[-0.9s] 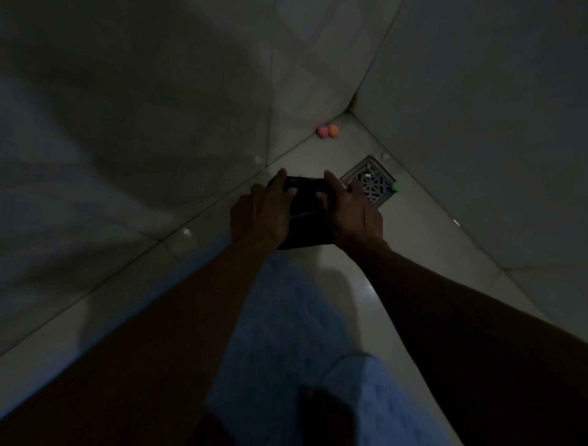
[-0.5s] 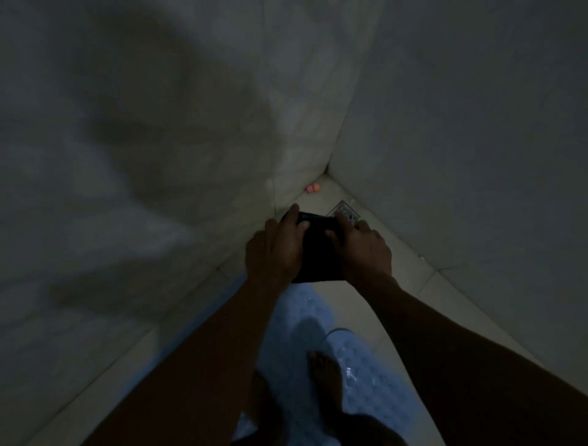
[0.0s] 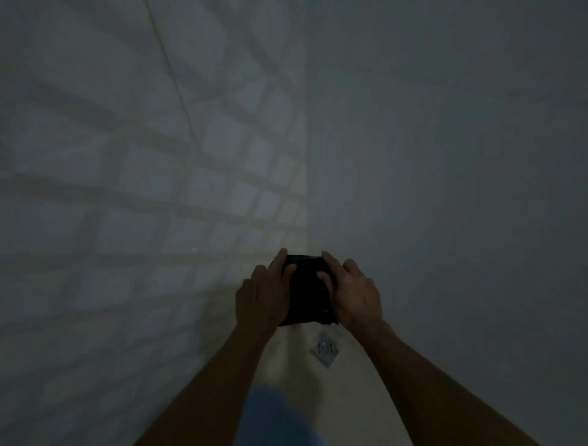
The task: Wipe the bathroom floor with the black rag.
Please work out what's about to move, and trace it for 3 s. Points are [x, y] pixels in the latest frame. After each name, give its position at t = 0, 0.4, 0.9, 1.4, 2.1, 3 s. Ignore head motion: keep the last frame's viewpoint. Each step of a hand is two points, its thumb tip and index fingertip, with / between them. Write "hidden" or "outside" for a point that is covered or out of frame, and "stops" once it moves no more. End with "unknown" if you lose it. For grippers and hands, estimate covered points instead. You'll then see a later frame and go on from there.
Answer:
black checked rag: [307, 290] [368, 198] outside outside outside outside
left hand: [291, 264]/[282, 247] [344, 154]/[318, 135] outside unknown
right hand: [321, 271]/[325, 249] [385, 166]/[378, 137] outside outside outside outside

